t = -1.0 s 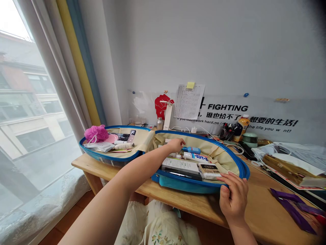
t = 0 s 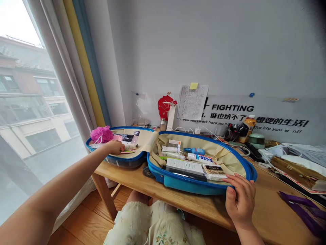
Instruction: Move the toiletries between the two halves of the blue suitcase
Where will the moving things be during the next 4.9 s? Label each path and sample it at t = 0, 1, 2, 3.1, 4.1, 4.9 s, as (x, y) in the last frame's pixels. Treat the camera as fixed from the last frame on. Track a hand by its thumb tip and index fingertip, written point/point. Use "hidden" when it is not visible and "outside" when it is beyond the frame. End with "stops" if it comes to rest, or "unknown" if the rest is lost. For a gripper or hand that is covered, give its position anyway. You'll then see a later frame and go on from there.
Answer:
green toothbrush: (127, 148) (130, 144) (177, 157) (176, 157) (176, 157) hidden
pink toothbrush: (126, 152) (126, 152) (126, 152) (126, 151) (164, 141) (179, 158)
left hand: (119, 154)/(123, 152) (130, 145)/(125, 149) (173, 158)/(173, 156) (125, 152)/(128, 151) (168, 142)/(167, 142) (175, 157)/(177, 156)

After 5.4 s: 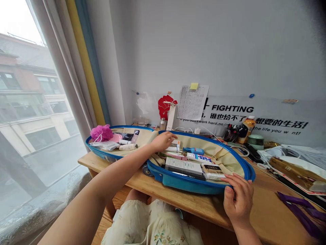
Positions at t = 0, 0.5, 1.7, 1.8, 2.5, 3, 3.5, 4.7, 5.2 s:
white cosmetic bottle: (128, 147) (130, 147) (171, 149) stops
small white tube: (125, 142) (125, 142) (125, 142) (125, 142) (125, 142) (128, 143) (167, 136) (171, 144) (171, 144)
left hand: (170, 140)/(174, 139) (130, 148)/(129, 144) (167, 152)/(170, 149) (167, 152)/(170, 148) (161, 132)/(163, 134) (130, 144)/(128, 140) (164, 139)/(166, 134) (170, 146)/(169, 142) (144, 124)/(145, 124)

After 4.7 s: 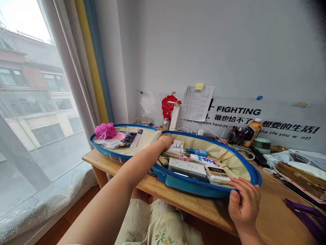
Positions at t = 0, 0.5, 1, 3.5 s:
pink bath pouf: (105, 131) (105, 131) hidden (221, 157)
left hand: (173, 146)/(172, 143) (148, 124)/(149, 124) unknown

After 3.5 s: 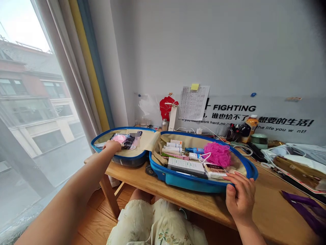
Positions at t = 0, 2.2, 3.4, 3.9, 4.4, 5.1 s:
makeup brush set pack: (129, 141) (129, 141) (129, 141) (122, 140) (121, 138) (175, 145)
round pink sponge puff: (119, 138) (127, 139) (195, 151) stops

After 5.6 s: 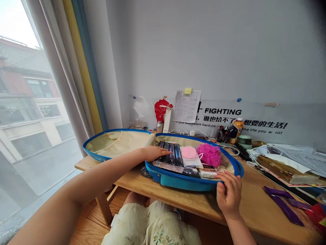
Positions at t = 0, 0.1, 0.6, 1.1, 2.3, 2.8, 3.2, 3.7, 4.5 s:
blue suitcase: (164, 163) (164, 163) (164, 163) (161, 162) (185, 164) (190, 161) stops
makeup brush set pack: (170, 155) (170, 155) (169, 155) (169, 155) (205, 157) (210, 156) (209, 138) (148, 148) (142, 146)
left hand: (155, 156)/(171, 153) (154, 156)/(168, 150) (125, 155)/(128, 155) (129, 161)/(130, 163) (178, 177)/(182, 176) (153, 178)/(158, 172) (142, 168)/(148, 169) (140, 168)/(146, 165) (135, 166)/(133, 157)
right hand: (220, 182)/(213, 177) (220, 183)/(214, 177) (219, 182)/(215, 178) (221, 182)/(217, 180) (214, 160)/(224, 170) (220, 158)/(226, 165) (220, 136)/(221, 140) (155, 140)/(154, 138) (153, 136)/(155, 133)

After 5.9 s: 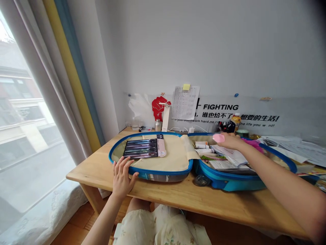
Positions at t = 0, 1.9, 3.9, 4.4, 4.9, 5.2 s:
pink bath pouf: (253, 145) (253, 145) hidden (180, 124) (124, 143) (127, 142)
round pink sponge puff: (219, 137) (165, 145) (165, 145) (165, 145) (165, 145) hidden
white soft packet: (233, 156) (229, 152) (134, 157) stops
right hand: (211, 140)/(213, 131) (220, 146)/(223, 144) unknown

